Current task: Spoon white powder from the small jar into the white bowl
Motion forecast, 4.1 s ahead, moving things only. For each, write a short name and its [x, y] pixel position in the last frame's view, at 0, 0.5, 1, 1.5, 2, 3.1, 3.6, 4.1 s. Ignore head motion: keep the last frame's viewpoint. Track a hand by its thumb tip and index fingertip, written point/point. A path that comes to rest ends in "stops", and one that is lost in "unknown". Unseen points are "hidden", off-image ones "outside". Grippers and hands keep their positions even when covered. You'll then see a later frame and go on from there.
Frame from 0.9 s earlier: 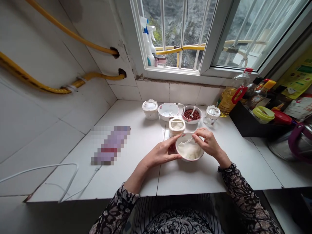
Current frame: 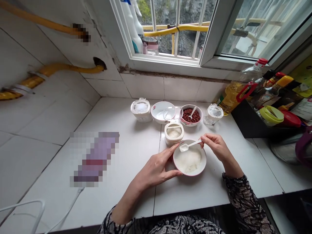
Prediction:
small white plastic spoon: [191, 145] [191, 146] [189, 130] [188, 131] [185, 134] [196, 148] [194, 156] [196, 150]
right hand: [200, 136]/[201, 147] [200, 136]/[202, 148] [199, 132]/[196, 138] [199, 135]/[197, 139] [196, 138]/[194, 141] [205, 139]/[206, 147] [197, 144]/[201, 152] [202, 137]/[202, 148]

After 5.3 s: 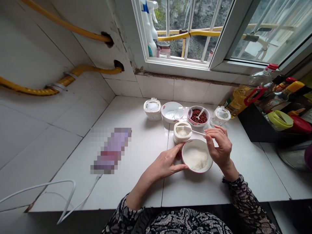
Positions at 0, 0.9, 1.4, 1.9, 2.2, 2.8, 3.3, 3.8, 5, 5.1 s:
small white plastic spoon: [196, 132] [199, 149] [198, 151] [199, 147] [198, 130] [199, 133] [194, 153] [197, 150] [195, 152] [194, 155]
right hand: [206, 136]/[204, 141] [206, 140]/[208, 149] [203, 142]/[205, 150] [207, 136]/[208, 147] [209, 129]/[206, 138] [211, 133]/[208, 140] [199, 146]/[200, 154] [205, 141]/[206, 151] [202, 146]/[204, 153] [199, 148]/[201, 156]

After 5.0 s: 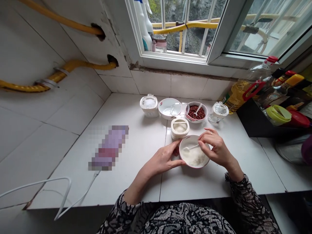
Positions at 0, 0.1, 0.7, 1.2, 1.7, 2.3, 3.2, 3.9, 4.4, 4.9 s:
small white plastic spoon: [192, 148] [191, 151] [191, 151] [191, 149] [194, 145] [189, 131] [193, 146] [197, 135] [189, 128] [191, 146]
right hand: [199, 141]/[201, 149] [196, 144]/[198, 151] [197, 142]/[199, 149] [197, 142]/[198, 149] [203, 136]/[204, 146] [197, 131]/[196, 135] [200, 139]/[202, 147] [207, 127]/[207, 140] [198, 130]/[197, 135] [196, 139]/[198, 147]

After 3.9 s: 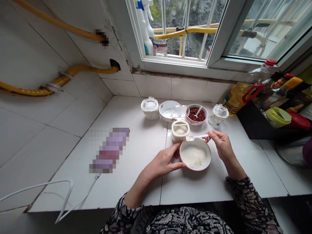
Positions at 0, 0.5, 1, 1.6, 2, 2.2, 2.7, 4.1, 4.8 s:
small white plastic spoon: [197, 137] [190, 131] [191, 148] [192, 147] [195, 144] [195, 139] [193, 131] [195, 147] [189, 132]
right hand: [207, 130]/[207, 142] [198, 132]/[197, 138] [197, 142]/[199, 149] [200, 138]/[203, 148] [203, 134]/[202, 143] [205, 131]/[204, 143] [202, 134]/[200, 138] [203, 137]/[203, 147] [199, 132]/[198, 137]

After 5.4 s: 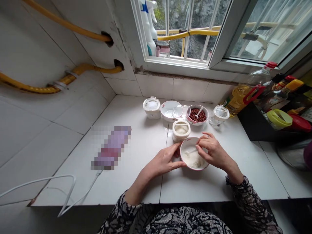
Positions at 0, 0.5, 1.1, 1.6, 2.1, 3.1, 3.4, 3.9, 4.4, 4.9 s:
small white plastic spoon: [193, 152] [194, 146] [197, 127] [197, 137] [192, 152] [199, 137] [196, 125] [196, 135] [192, 152] [193, 148]
right hand: [197, 145]/[199, 153] [201, 139]/[204, 148] [208, 126]/[205, 135] [210, 135]/[208, 143] [198, 145]/[200, 153] [209, 131]/[209, 142] [208, 126]/[205, 133] [209, 133]/[207, 141] [196, 146]/[198, 153] [202, 139]/[203, 149]

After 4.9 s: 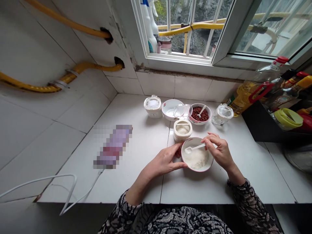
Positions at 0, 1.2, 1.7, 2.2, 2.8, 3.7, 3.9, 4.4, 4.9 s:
small white plastic spoon: [195, 148] [195, 144] [196, 148] [196, 148] [195, 148] [199, 131] [205, 134] [206, 135] [198, 148]
left hand: [189, 165]/[187, 144] [189, 165]/[188, 146] [188, 164]/[187, 144] [188, 163]/[187, 144] [189, 164]/[187, 144] [190, 165]/[189, 146] [155, 150]/[158, 143] [116, 142]/[114, 137] [129, 152]/[130, 148]
right hand: [204, 140]/[205, 150] [206, 138]/[208, 146] [201, 141]/[204, 150] [203, 140]/[205, 149] [203, 139]/[205, 150] [212, 135]/[209, 141] [217, 136]/[214, 143] [217, 138]/[214, 143] [208, 144]/[207, 150]

